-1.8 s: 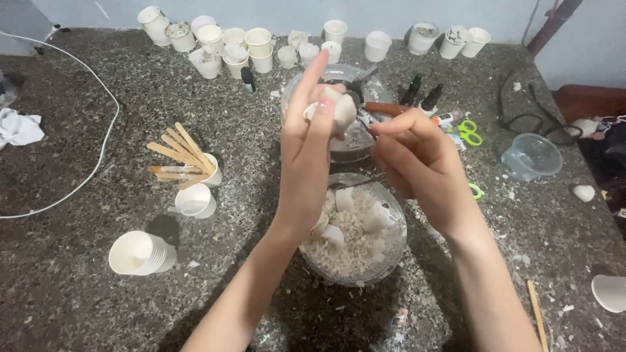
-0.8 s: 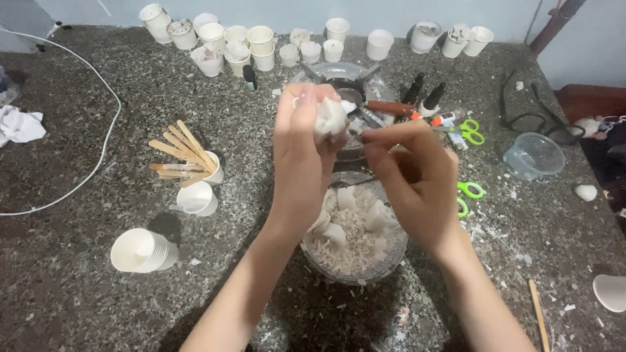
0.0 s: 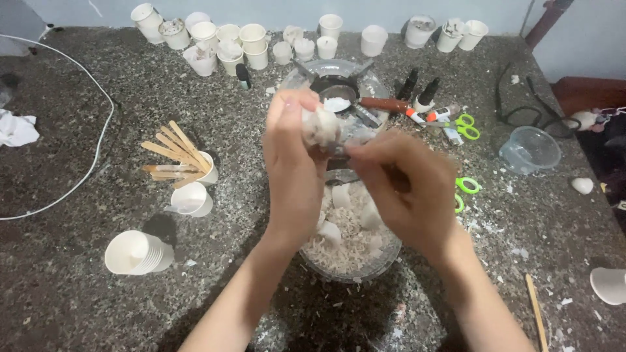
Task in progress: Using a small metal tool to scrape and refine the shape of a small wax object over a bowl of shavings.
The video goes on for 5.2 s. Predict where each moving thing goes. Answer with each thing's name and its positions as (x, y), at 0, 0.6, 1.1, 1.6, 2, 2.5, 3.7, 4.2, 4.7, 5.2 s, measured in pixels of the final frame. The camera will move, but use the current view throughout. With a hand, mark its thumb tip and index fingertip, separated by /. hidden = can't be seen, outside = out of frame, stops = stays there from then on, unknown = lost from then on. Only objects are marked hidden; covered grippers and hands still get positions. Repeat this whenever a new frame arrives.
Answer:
small metal blade: (338, 149) (332, 142) (326, 154) (328, 159) (329, 152) (334, 148) (333, 169) (332, 170) (334, 167) (334, 159)
left hand: (298, 106)/(317, 118) (306, 123)/(321, 121) (297, 120)/(320, 118) (297, 123)/(314, 117) (300, 123)/(308, 129) (305, 124)/(307, 143) (287, 122)/(313, 116) (295, 127)/(310, 156) (297, 123)/(306, 163) (298, 126)/(299, 160)
right hand: (357, 159)/(353, 161) (351, 154)/(345, 155) (346, 164)/(346, 164) (347, 168)/(347, 171) (349, 163)/(349, 166) (353, 159)/(354, 157) (352, 177)/(353, 172) (353, 177)/(353, 175) (354, 176)/(353, 172) (354, 170)/(355, 167)

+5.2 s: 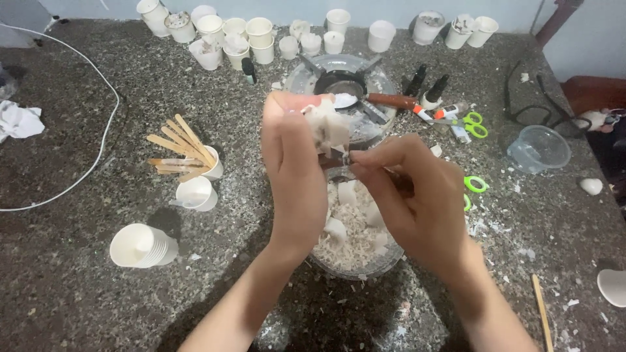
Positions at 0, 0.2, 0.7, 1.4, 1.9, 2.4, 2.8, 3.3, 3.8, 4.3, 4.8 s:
small white wax chunk: (328, 126) (328, 126) (330, 129) (334, 128) (336, 129) (338, 130) (339, 132) (344, 134) (347, 136) (379, 156) (343, 133)
small metal blade: (340, 155) (341, 154) (343, 151) (348, 147) (350, 147) (353, 144) (349, 145) (356, 146) (358, 145) (401, 113) (360, 144)
left hand: (305, 122)/(306, 156) (302, 122)/(306, 152) (307, 122)/(317, 148) (316, 124)/(325, 151) (319, 124)/(326, 145) (315, 124)/(330, 121) (321, 128)/(326, 147) (325, 120)/(335, 121) (323, 131)/(336, 127) (356, 138)/(375, 137) (333, 105)/(346, 125)
right hand: (361, 167)/(362, 164) (364, 164)/(362, 162) (363, 163)/(366, 162) (367, 156)/(372, 159) (369, 157)/(374, 158) (369, 154)/(377, 158) (370, 158)/(376, 157) (375, 156)/(381, 155) (376, 153)/(380, 158) (418, 123)/(416, 147) (383, 160)/(381, 164)

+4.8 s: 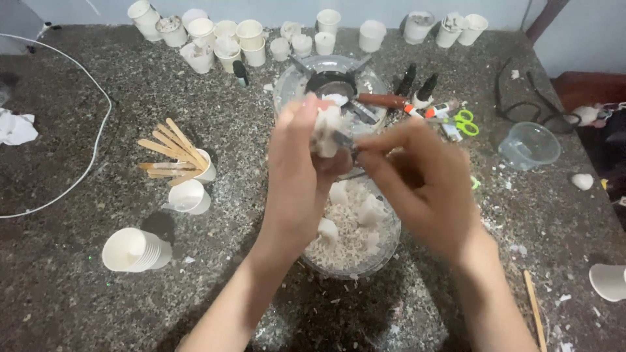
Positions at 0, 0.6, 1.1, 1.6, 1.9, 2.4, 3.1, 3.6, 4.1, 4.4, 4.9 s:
small white wax chunk: (327, 130) (323, 166) (317, 168) (313, 177) (313, 179) (315, 180) (317, 184) stops
small metal blade: (344, 141) (345, 174) (335, 187) (324, 202) (322, 202) (322, 200) (322, 204) (325, 200) (325, 199) (324, 211) (325, 199)
left hand: (316, 103)/(330, 122) (310, 164)/(326, 150) (299, 171)/(320, 151) (299, 177)/(318, 162) (299, 179)/(318, 163) (299, 180)/(320, 169) (299, 176)/(322, 174) (305, 176)/(327, 174) stops
right hand: (367, 155)/(365, 160) (360, 187)/(354, 173) (352, 198)/(341, 189) (337, 208)/(327, 200) (334, 210)/(325, 202) (335, 208)/(325, 200) (334, 213)/(325, 202) (337, 214)/(329, 205) (338, 208)/(329, 197) (338, 218)/(327, 208) (336, 207)/(326, 198)

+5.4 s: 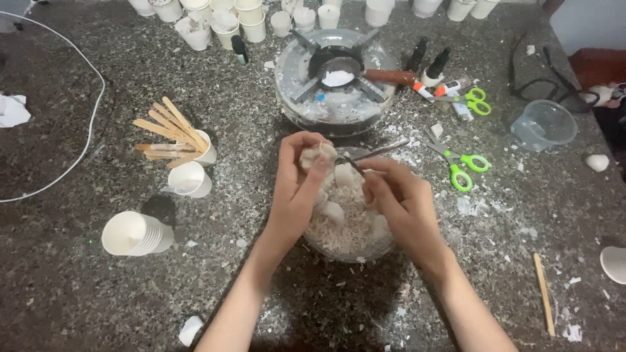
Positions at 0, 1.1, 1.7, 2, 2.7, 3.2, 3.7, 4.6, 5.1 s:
small white wax chunk: (319, 158) (320, 171) (319, 181) stops
small metal blade: (353, 164) (327, 189) (320, 201) (345, 170) (328, 192) (327, 194) (319, 198) (352, 173) (324, 193)
left hand: (324, 156)/(323, 141) (292, 156)/(323, 167) (282, 161)/(319, 186) (289, 157)/(322, 190) (291, 156)/(323, 190) (291, 158)/(322, 190) (286, 154)/(316, 185) (287, 156)/(316, 191) (288, 154)/(320, 189)
right hand: (372, 177)/(356, 165) (342, 199)/(335, 195) (339, 204)/(326, 205) (362, 184)/(351, 179) (346, 199)/(336, 199) (350, 203)/(337, 202) (337, 201)/(323, 202) (362, 185)/(354, 183) (339, 196)/(329, 196)

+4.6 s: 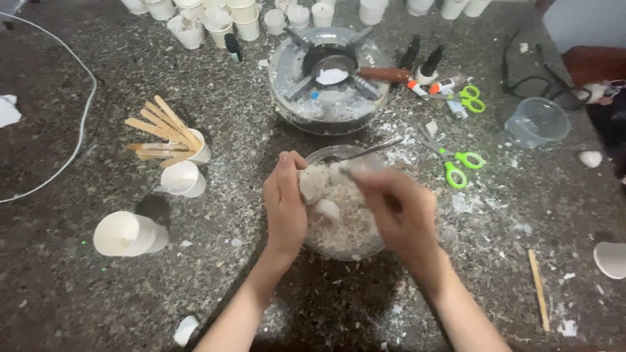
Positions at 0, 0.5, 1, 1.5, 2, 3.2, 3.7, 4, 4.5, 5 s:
small metal blade: (345, 171) (317, 191) (319, 195) (313, 200) (318, 196) (320, 197) stops
right hand: (355, 183)/(348, 181) (333, 194)/(323, 194) (339, 201)/(328, 201) (331, 203)/(319, 204) (334, 202)/(326, 200) (337, 200)/(329, 202) (337, 204)/(328, 201) (340, 202)/(330, 199) (339, 200)/(330, 204) (337, 207)/(330, 204)

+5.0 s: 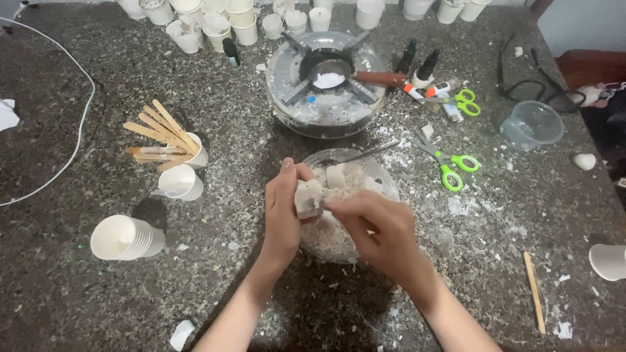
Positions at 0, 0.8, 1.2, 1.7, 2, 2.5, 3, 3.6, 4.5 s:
small metal blade: (317, 204) (318, 212) (316, 206) (356, 167) (316, 208) (331, 191) (343, 177) (314, 202) (318, 201)
left hand: (285, 158)/(317, 198) (284, 157)/(318, 196) (284, 159)/(318, 200) (289, 163)/(317, 210) (279, 158)/(311, 198) (283, 160)/(312, 202) (287, 166)/(321, 207) (275, 163)/(313, 198) (277, 167)/(311, 198)
right hand: (334, 210)/(327, 207) (333, 215)/(324, 211) (332, 208)/(320, 206) (368, 177)/(360, 173) (330, 210)/(322, 212) (344, 198)/(337, 196) (356, 187)/(349, 186) (332, 204)/(322, 206) (330, 206)/(324, 205)

